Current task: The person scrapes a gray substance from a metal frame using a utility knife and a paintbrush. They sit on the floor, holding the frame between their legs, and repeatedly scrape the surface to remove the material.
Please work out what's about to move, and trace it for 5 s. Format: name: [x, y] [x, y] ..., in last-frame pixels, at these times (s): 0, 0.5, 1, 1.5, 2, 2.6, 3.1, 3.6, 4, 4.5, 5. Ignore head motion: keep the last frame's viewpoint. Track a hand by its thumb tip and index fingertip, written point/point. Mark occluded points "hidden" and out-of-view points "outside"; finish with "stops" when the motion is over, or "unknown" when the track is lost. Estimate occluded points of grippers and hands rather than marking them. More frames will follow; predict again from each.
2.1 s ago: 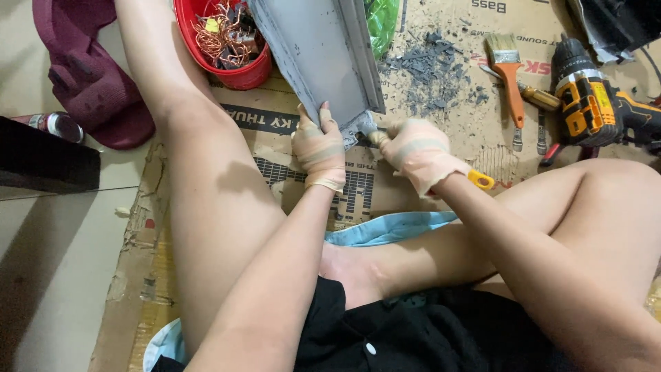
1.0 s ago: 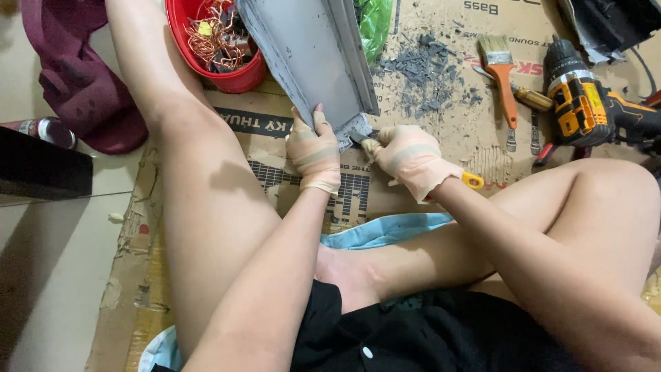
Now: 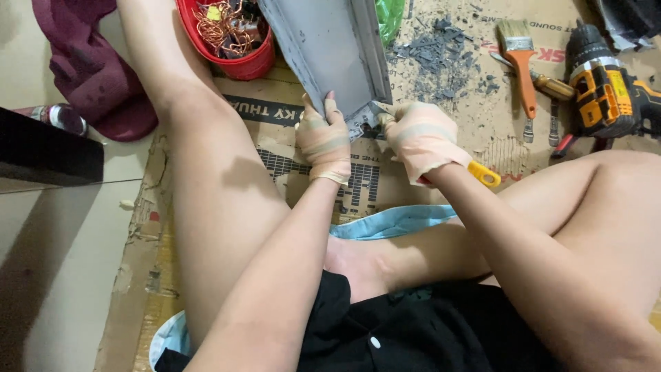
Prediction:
gray metal frame: [330, 43] [339, 44] [352, 41] [365, 43] [360, 39] [369, 46] [374, 51] [385, 55] [388, 57] [394, 63] [395, 68]
yellow utility knife: [435, 148] [440, 145] [427, 163] [428, 167] [420, 165] [425, 166] [418, 167] [430, 165] [429, 167] [430, 161] [427, 169]
left hand: [332, 94]/[322, 104] [336, 97]/[323, 103] [343, 107]/[331, 109] [346, 111]/[335, 111] [345, 112]/[334, 111] [342, 116]/[334, 116] [346, 119]/[338, 122] [345, 119]/[338, 120] [346, 121]/[339, 123] [345, 127]/[338, 123] [347, 126]/[340, 129]
right hand: [383, 124]/[387, 129] [383, 128]/[391, 132] [359, 140]/[379, 149] [358, 138]/[377, 146] [356, 137]/[373, 144] [361, 134]/[377, 140] [354, 138]/[368, 143] [363, 135]/[376, 139] [362, 133]/[374, 137] [372, 138]/[382, 141] [369, 146]/[378, 149]

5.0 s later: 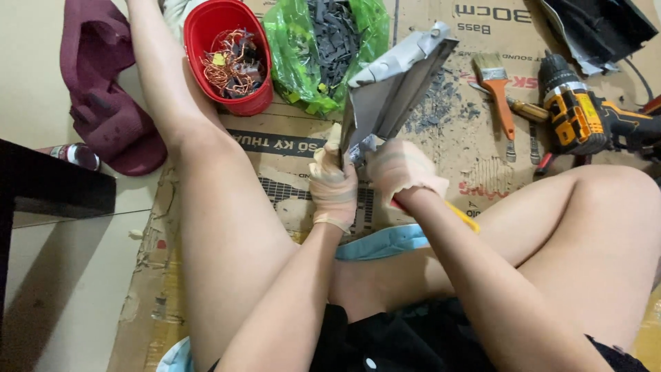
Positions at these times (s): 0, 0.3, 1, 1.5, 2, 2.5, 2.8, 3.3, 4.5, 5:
gray metal frame: [388, 94] [388, 93] [386, 86] [385, 88] [382, 89] [381, 86] [381, 86] [374, 81] [306, 88] [304, 79]
yellow utility knife: [424, 188] [423, 187] [418, 185] [418, 182] [411, 184] [411, 184] [415, 181] [405, 188] [410, 184] [414, 185]
left hand: [345, 150]/[339, 153] [344, 154]/[336, 152] [345, 151]/[339, 148] [346, 152]/[339, 151] [344, 151]/[339, 149] [345, 149]/[339, 151] [344, 148]/[339, 151] [340, 145]/[336, 149] [294, 89]/[288, 95] [289, 89]/[286, 91]
right hand: [367, 168]/[376, 169] [372, 170]/[380, 171] [370, 172]/[377, 173] [374, 166]/[379, 167] [368, 166]/[379, 173] [372, 154]/[386, 162] [378, 158]/[379, 144] [364, 151]/[378, 170] [365, 147]/[370, 155] [364, 159]/[379, 167]

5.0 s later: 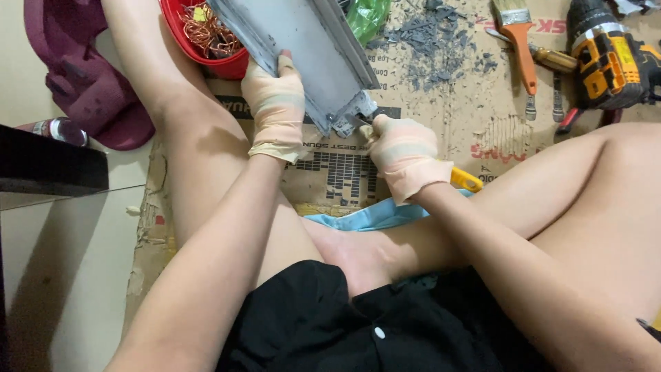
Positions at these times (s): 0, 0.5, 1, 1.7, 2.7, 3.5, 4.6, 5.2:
left hand: [284, 56]/[281, 57] [283, 61]/[282, 64] [285, 62]/[280, 58] [289, 63]/[285, 67] [284, 63]/[280, 61] [288, 61]/[281, 64] [286, 60]/[275, 71] [287, 62]/[276, 70]
right hand: [366, 131]/[382, 139] [361, 131]/[378, 143] [361, 131]/[373, 140] [366, 153]/[368, 154] [367, 137]/[379, 141] [367, 137]/[374, 141] [370, 142]/[381, 149] [379, 138]/[388, 141]

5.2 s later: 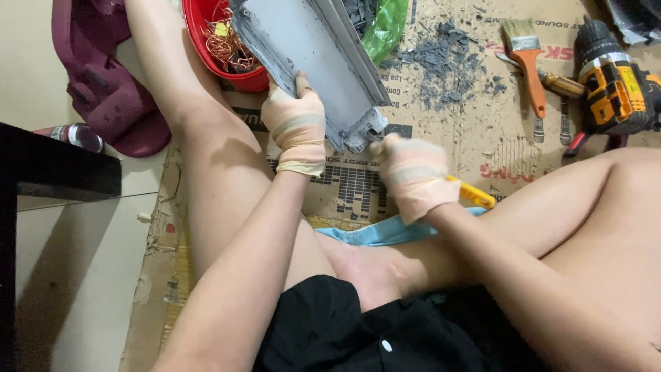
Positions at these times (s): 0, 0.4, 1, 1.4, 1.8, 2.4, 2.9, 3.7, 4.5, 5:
gray metal frame: [311, 59] [308, 59] [307, 54] [307, 53] [310, 54] [307, 48] [311, 50] [312, 52] [316, 44] [314, 50]
yellow utility knife: [432, 174] [442, 161] [437, 144] [438, 144] [436, 146] [433, 148] [433, 151] [439, 154] [440, 158] [430, 157]
right hand: [389, 153]/[397, 155] [390, 143]/[400, 147] [379, 141]/[399, 146] [384, 154]/[394, 151] [383, 155]/[393, 155] [381, 153]/[389, 152] [384, 146]/[400, 149] [392, 151]/[405, 151] [391, 150]/[398, 151] [406, 148]/[402, 143]

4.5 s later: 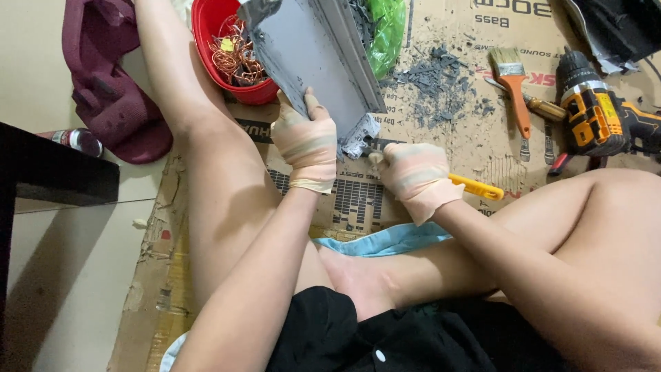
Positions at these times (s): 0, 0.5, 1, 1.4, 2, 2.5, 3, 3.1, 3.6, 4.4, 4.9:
gray metal frame: [318, 62] [317, 67] [321, 67] [320, 66] [336, 62] [348, 62] [362, 68] [367, 66] [369, 66] [370, 67] [376, 69]
yellow utility knife: [434, 173] [425, 171] [431, 178] [439, 175] [445, 162] [435, 162] [445, 161] [442, 157] [428, 165] stops
left hand: [306, 94]/[296, 98] [307, 95]/[300, 96] [307, 93]/[300, 97] [309, 93]/[301, 99] [322, 95]/[312, 95] [328, 95]/[323, 94] [336, 102]/[333, 100] [340, 104]/[338, 102] [342, 108]/[338, 106] stops
right hand: [387, 164]/[394, 165] [401, 162]/[398, 157] [400, 169]/[399, 167] [402, 165]/[403, 164] [400, 136]/[400, 140] [389, 140]/[391, 130] [383, 151]/[387, 133] [387, 153]/[389, 134] [371, 141]/[385, 162] [373, 148]/[386, 162] [380, 151]/[392, 160]

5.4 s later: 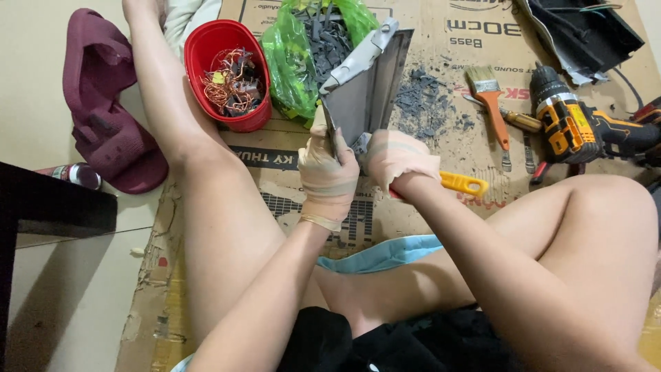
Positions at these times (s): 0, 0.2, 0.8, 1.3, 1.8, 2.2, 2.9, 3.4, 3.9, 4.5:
gray metal frame: [365, 92] [364, 91] [358, 89] [325, 88] [326, 86] [320, 85] [310, 85] [302, 82] [298, 90] [310, 95]
yellow utility knife: [421, 173] [422, 170] [415, 174] [412, 191] [416, 182] [402, 185] [410, 177] [406, 180] [418, 185] [475, 147]
left hand: [337, 127]/[333, 127] [337, 126]/[332, 125] [332, 127]/[326, 125] [319, 121]/[312, 120] [313, 122]/[308, 123] [310, 126]/[305, 126] [303, 124]/[295, 124] [295, 121]/[287, 121] [294, 119]/[283, 120] [298, 110]/[296, 110]
right hand: [366, 156]/[387, 169] [372, 157]/[386, 170] [368, 169]/[378, 175] [368, 176]/[378, 183] [361, 165]/[371, 176] [369, 183]/[372, 186] [360, 161]/[365, 173] [359, 170]/[367, 178] [365, 176]/[365, 175] [500, 120]/[521, 135]

